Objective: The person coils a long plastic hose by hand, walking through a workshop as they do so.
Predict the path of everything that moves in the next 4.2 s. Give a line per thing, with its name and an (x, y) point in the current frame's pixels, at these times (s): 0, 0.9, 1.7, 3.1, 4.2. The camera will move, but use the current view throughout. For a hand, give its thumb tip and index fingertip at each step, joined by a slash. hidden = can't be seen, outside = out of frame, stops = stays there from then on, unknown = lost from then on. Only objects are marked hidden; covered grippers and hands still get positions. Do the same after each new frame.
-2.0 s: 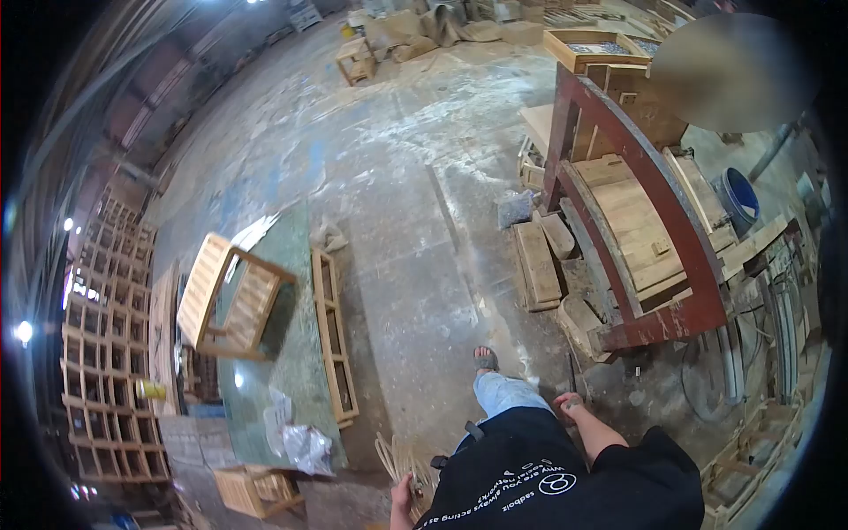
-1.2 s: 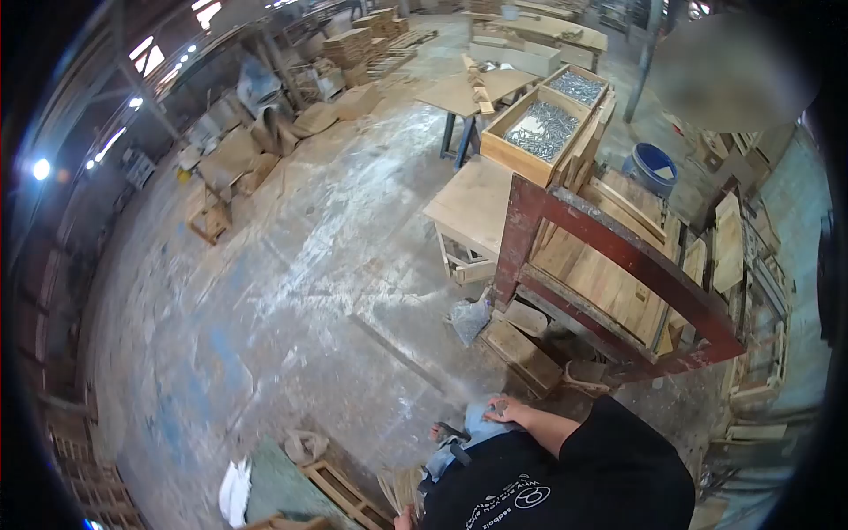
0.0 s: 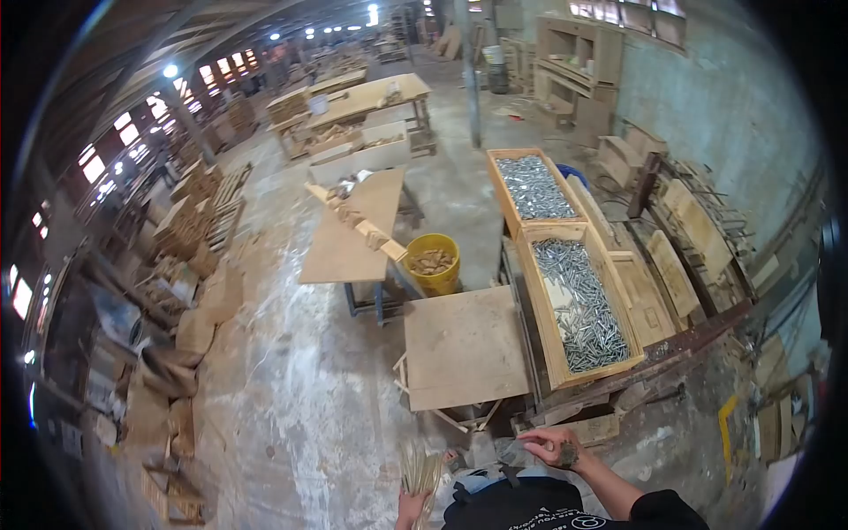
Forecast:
coiled clear plastic hose: (420, 472) (443, 337) (477, 330) (493, 481) outside
red and black air drill: hidden hidden hidden (615, 449) outside
left hand: (427, 491)/(419, 490) (429, 330)/(435, 341) (408, 309)/(438, 328) (439, 469)/(454, 467) outside
right hand: (529, 448)/(526, 440) (569, 333)/(590, 309) (530, 439)/(530, 422) (578, 471)/(579, 463) (624, 529)/(632, 528)

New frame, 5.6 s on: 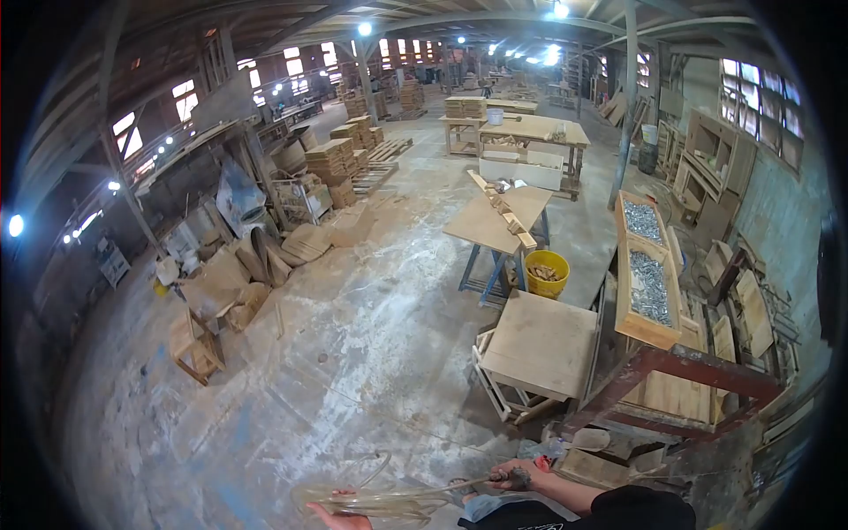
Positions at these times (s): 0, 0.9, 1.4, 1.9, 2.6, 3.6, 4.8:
coiled clear plastic hose: (378, 502) (257, 504) (208, 508) (149, 513) (117, 527) hidden hidden
red and black air drill: (541, 465) (340, 449) (281, 431) (194, 424) (141, 449) (94, 466) hidden
left hand: (308, 505)/(328, 492) (215, 489)/(221, 489) (162, 501)/(166, 501) (125, 507)/(128, 507) unknown
right hand: (489, 486)/(498, 480) (351, 455)/(353, 448) (281, 447)/(279, 443) (191, 430)/(195, 431) (141, 455)/(142, 455) (90, 464)/(95, 469) unknown

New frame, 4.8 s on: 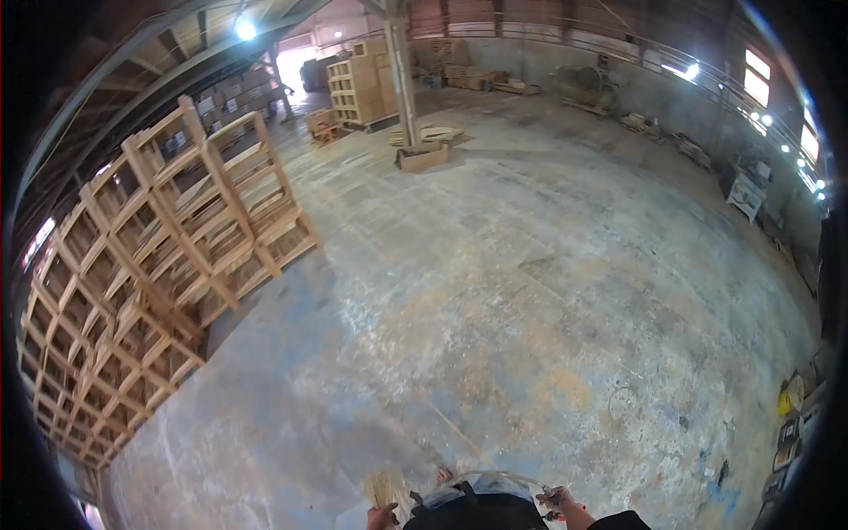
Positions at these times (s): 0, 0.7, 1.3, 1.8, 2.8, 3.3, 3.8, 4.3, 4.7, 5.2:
coiled clear plastic hose: (388, 493) (353, 324) (338, 240) (331, 199) (314, 170) (301, 153) (275, 157) (249, 165) (227, 180) (200, 187)
red and black air drill: (553, 510) (489, 323) (433, 228) (409, 187) (355, 145) (339, 133) (302, 138) (271, 144) (247, 157) (218, 169)
left hand: (396, 506)/(392, 509) (360, 314)/(359, 322) (340, 231)/(337, 237) (333, 190)/(333, 194) (316, 162)/(315, 166) (308, 149)/(307, 152) (275, 151)/(276, 153) (251, 168)/(253, 167) (232, 179)/(232, 181) (201, 188)/(202, 190)
right hand: (543, 494)/(540, 498) (474, 317)/(482, 323) (425, 231)/(426, 231) (402, 190)/(406, 190) (363, 155)/(367, 158) (334, 136)/(337, 136) (299, 143)/(301, 143) (266, 149)/(269, 149) (243, 161)/(245, 160) (216, 171)/(217, 170)

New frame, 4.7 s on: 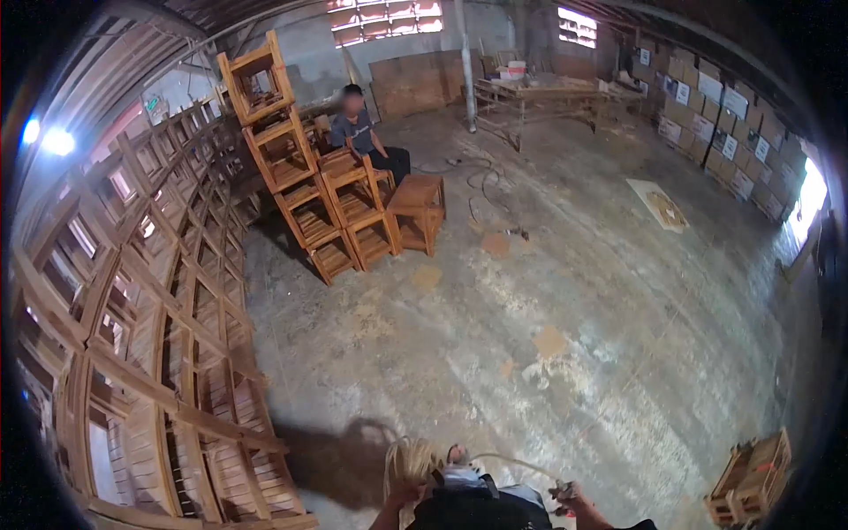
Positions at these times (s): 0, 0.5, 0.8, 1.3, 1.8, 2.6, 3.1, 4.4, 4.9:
coiled clear plastic hose: (415, 470) (424, 330) (441, 237) (433, 166) (429, 141) (433, 124) (417, 122) (436, 110) (446, 119)
red and black air drill: (563, 505) (552, 352) (534, 221) (468, 171) (476, 154) (468, 141) hidden (459, 111) (475, 131)
left hand: (422, 488)/(427, 480) (425, 333)/(425, 339) (442, 251)/(438, 256) (437, 166)/(439, 170) (429, 127)/(432, 128) (435, 103)/(434, 105) (426, 107)/(426, 110) (438, 108)/(440, 109) (450, 114)/(451, 116)
right hand: (551, 490)/(553, 496) (543, 341)/(548, 346) (511, 224)/(517, 226) (460, 164)/(464, 169) (463, 159)/(464, 158) (459, 143)/(457, 145) (441, 128)/(440, 133) (468, 103)/(470, 106) (502, 124)/(503, 128)

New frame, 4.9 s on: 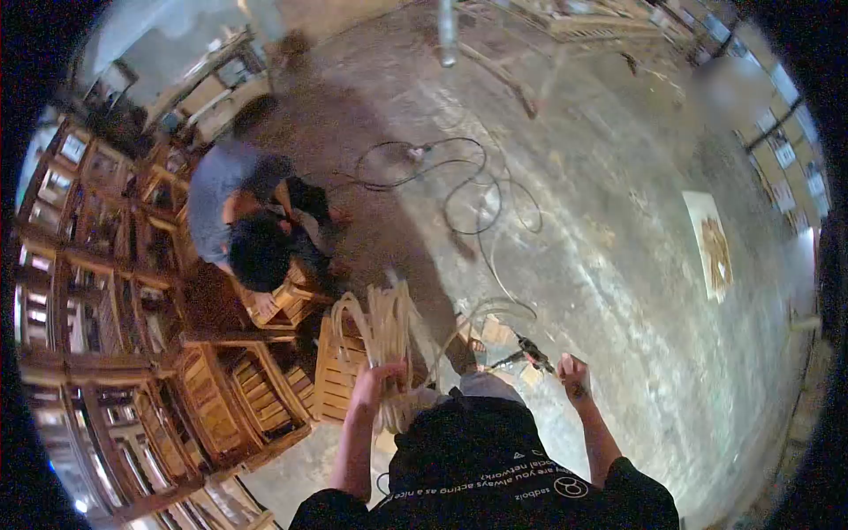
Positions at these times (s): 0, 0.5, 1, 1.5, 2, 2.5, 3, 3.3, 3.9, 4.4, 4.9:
coiled clear plastic hose: (384, 351) (397, 362) (436, 409) (473, 450) (446, 482) (381, 520) outside outside outside outside outside
red and black air drill: (477, 351) (513, 438) hidden hidden hidden hidden hidden outside outside outside (501, 494)
left hand: (396, 363)/(401, 366) (387, 385)/(400, 389) (443, 451)/(442, 449) (507, 503)/(498, 490) (478, 527)/(470, 509) outside outside outside outside outside outside
right hand: (566, 356)/(562, 374) (563, 474)/(560, 488) (531, 525)/outside (536, 515)/(538, 525) (538, 528)/outside outside outside outside outside outside outside

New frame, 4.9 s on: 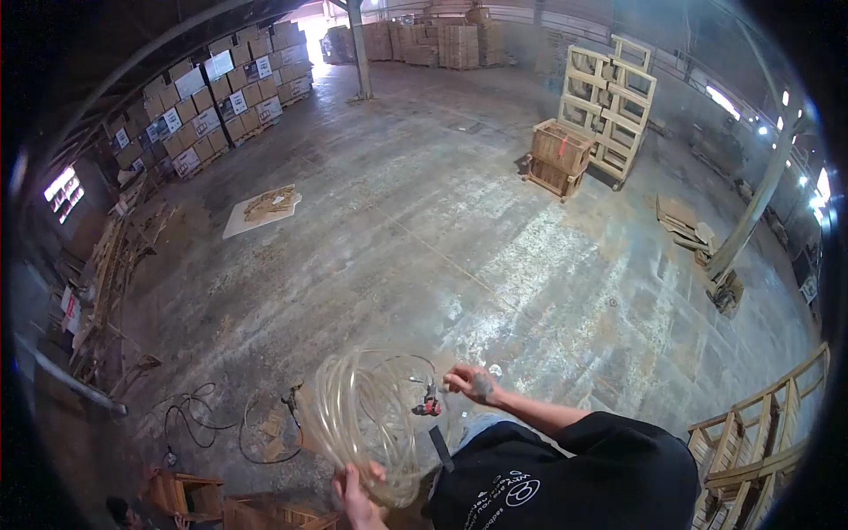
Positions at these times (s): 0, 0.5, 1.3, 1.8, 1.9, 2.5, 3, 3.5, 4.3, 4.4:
coiled clear plastic hose: (371, 424) (466, 349) (571, 373) (640, 363) (642, 334) (618, 195) (545, 212) (493, 178) (368, 150) (353, 153)
left hand: (346, 464)/(357, 455) (491, 373)/(472, 385) (566, 436)/(555, 434) outside outside unknown
right hand: (448, 378)/(449, 382) (478, 349)/(464, 366) (611, 315)/(602, 339) (621, 279)/(615, 294) (619, 257)/(612, 270) (571, 204)/(571, 208) (539, 187)/(537, 190) (489, 150)/(486, 155) (385, 115)/(381, 125) (366, 122)/(362, 132)

